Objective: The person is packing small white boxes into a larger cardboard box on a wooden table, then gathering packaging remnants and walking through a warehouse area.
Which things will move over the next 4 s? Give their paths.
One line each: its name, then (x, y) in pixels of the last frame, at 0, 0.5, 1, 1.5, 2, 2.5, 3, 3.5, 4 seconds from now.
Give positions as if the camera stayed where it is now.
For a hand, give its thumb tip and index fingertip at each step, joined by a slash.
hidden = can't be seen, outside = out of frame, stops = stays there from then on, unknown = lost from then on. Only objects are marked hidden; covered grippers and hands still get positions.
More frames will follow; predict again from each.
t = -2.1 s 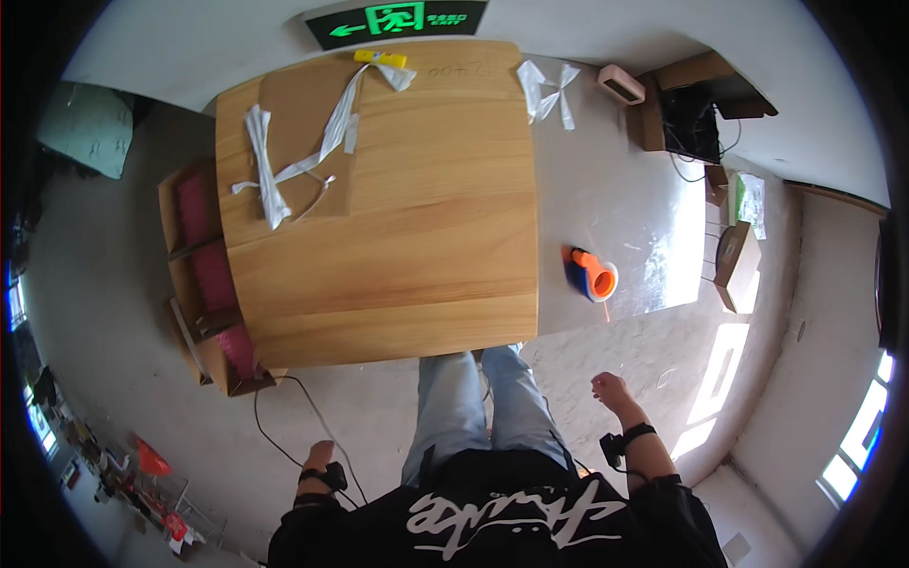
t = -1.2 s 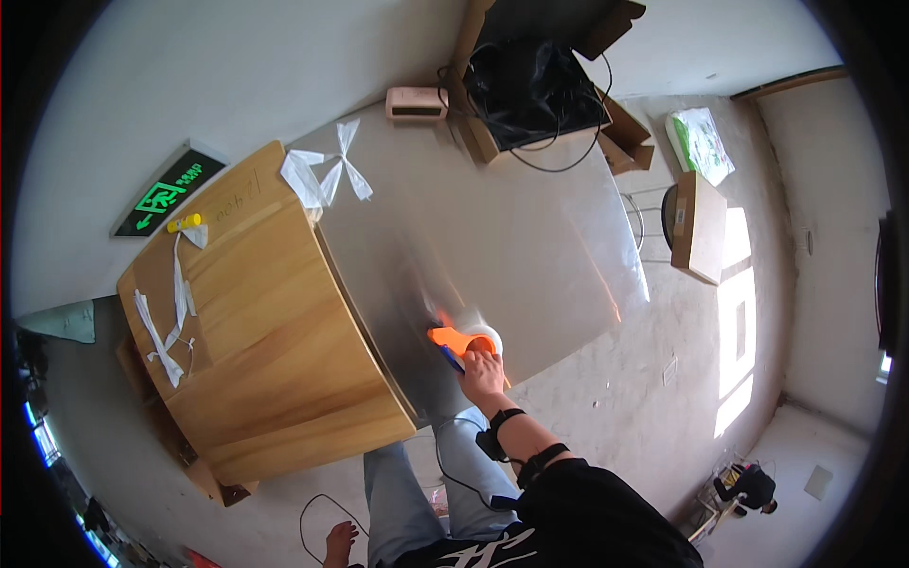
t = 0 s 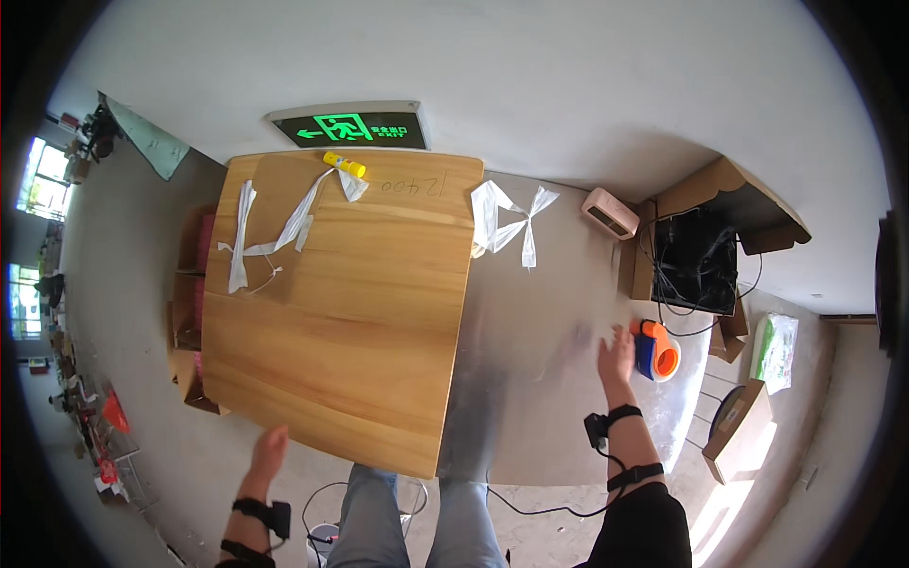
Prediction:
bunch of long white plastic strips: (247, 246) (247, 246) (253, 251) (255, 290) (311, 332) (412, 401) outside outside outside
knotted white plastic scraps: (510, 220) (510, 220) (535, 284) (501, 240) (494, 343) hidden hidden hidden hidden
left hand: (286, 438)/(285, 433) (256, 265)/(233, 238) (262, 263)/(253, 263) (252, 318)/(250, 314) (300, 383)/(308, 371) (404, 489)/(410, 467) outside/(452, 556) outside/(445, 558) (353, 564)/(353, 551)
right hand: (602, 341)/(615, 327) (500, 263)/(510, 229) (538, 307)/(539, 315) (503, 273)/(503, 249) (506, 359)/(511, 347) (429, 431)/(425, 423) outside/(435, 560) (524, 557)/(525, 543) outside

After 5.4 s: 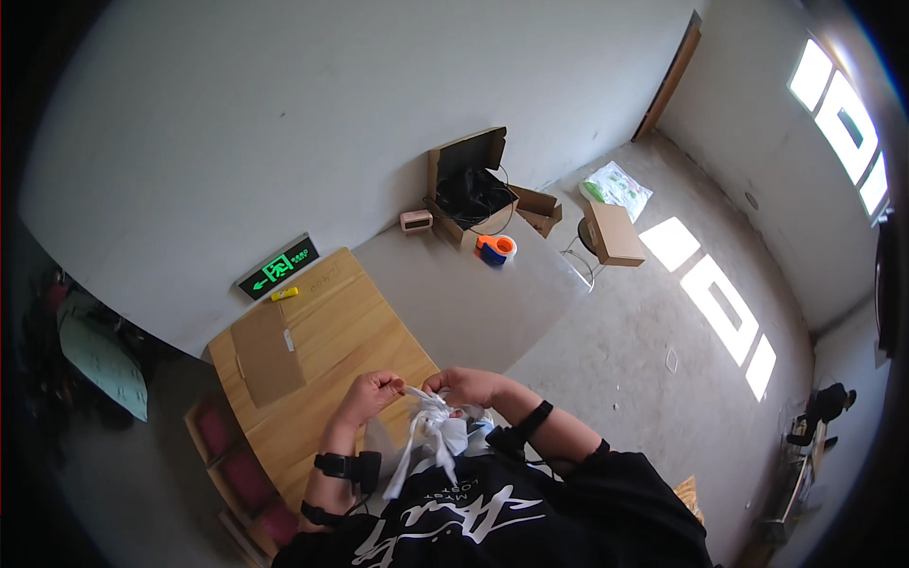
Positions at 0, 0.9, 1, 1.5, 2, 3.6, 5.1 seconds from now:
bunch of long white plastic strips: (432, 423) (361, 405) (347, 419) (310, 493) outside hidden hidden
left hand: (407, 386)/(407, 387) (372, 416)/(380, 416) (366, 429)/(371, 429) (321, 503)/(324, 498) outside unknown
right hand: (445, 413)/(427, 408) (354, 397)/(355, 393) (349, 413)/(351, 405) (317, 485)/(309, 480) outside (180, 550)/(183, 548) unknown

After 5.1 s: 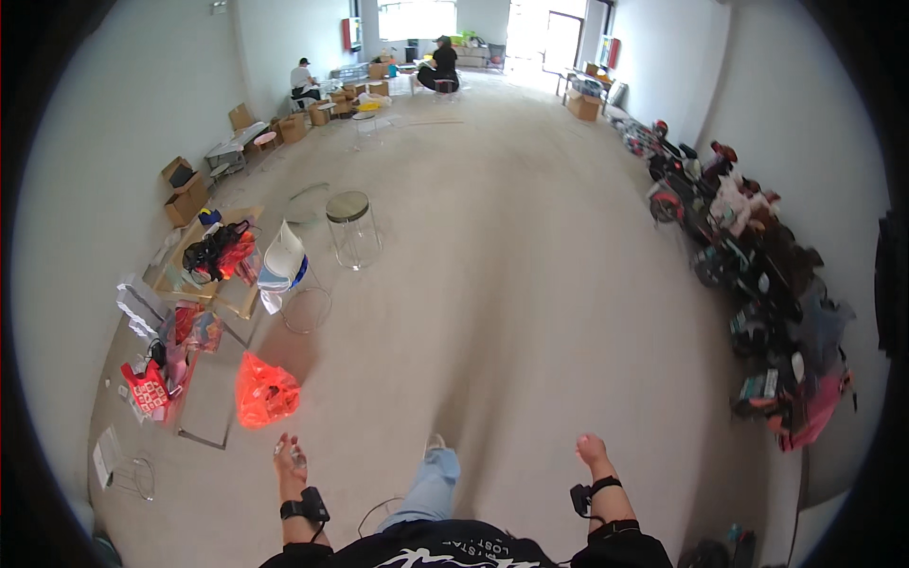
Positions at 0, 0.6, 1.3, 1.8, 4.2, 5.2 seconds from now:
bunch of long white plastic strips: (294, 456) (402, 243) hidden hidden hidden hidden
left hand: (295, 434)/(294, 429) (396, 228)/(399, 236) (428, 169)/(430, 174) (477, 118)/(482, 123) (497, 75)/(499, 78) (500, 62)/(503, 63)
right hand: (590, 443)/(588, 445) (583, 383)/(586, 388) (593, 247)/(592, 251) (592, 220)/(592, 221) (562, 93)/(563, 95) (553, 83)/(553, 84)

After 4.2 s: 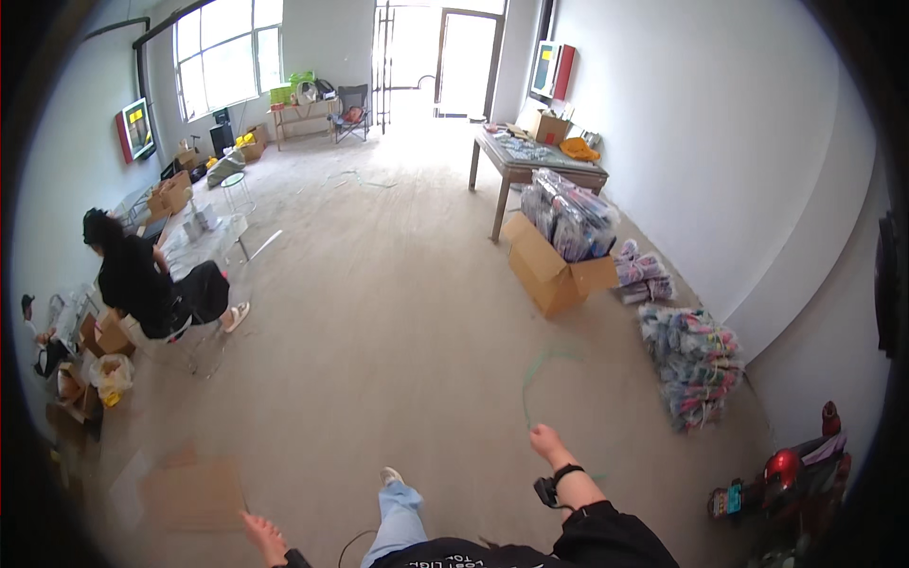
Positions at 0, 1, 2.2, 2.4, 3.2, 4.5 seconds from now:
bunch of long white plastic strips: hidden hidden (287, 178) (281, 166) (261, 153) (237, 153)
left hand: (239, 512)/(255, 526) (273, 258)/(281, 265) (279, 176)/(283, 175) (274, 164)/(277, 165) (258, 153)/(259, 153) (231, 154)/(236, 153)
right hand: (533, 436)/(534, 436) (471, 256)/(472, 259) (386, 151)/(386, 153) (387, 174)/(389, 176) (341, 137)/(342, 139) (267, 135)/(268, 137)

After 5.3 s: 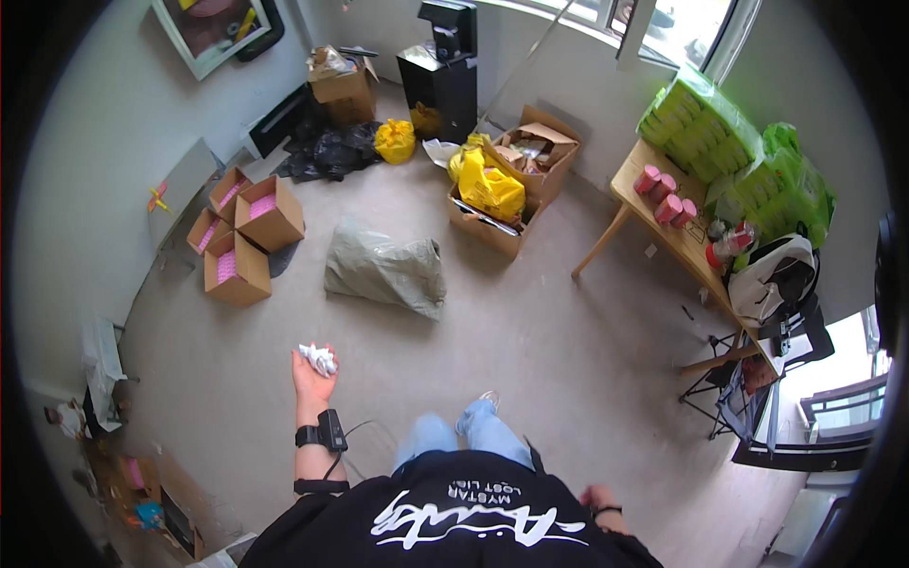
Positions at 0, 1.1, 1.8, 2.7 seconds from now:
bunch of long white plastic strips: (318, 359) (447, 285) (437, 279) (409, 275)
left hand: (291, 351)/(311, 344) (450, 284)/(447, 275) (441, 273)/(437, 275) (418, 269)/(412, 267)
right hand: (586, 485)/(581, 491) (559, 458)/(555, 460) (567, 435)/(563, 439) (610, 343)/(609, 349)

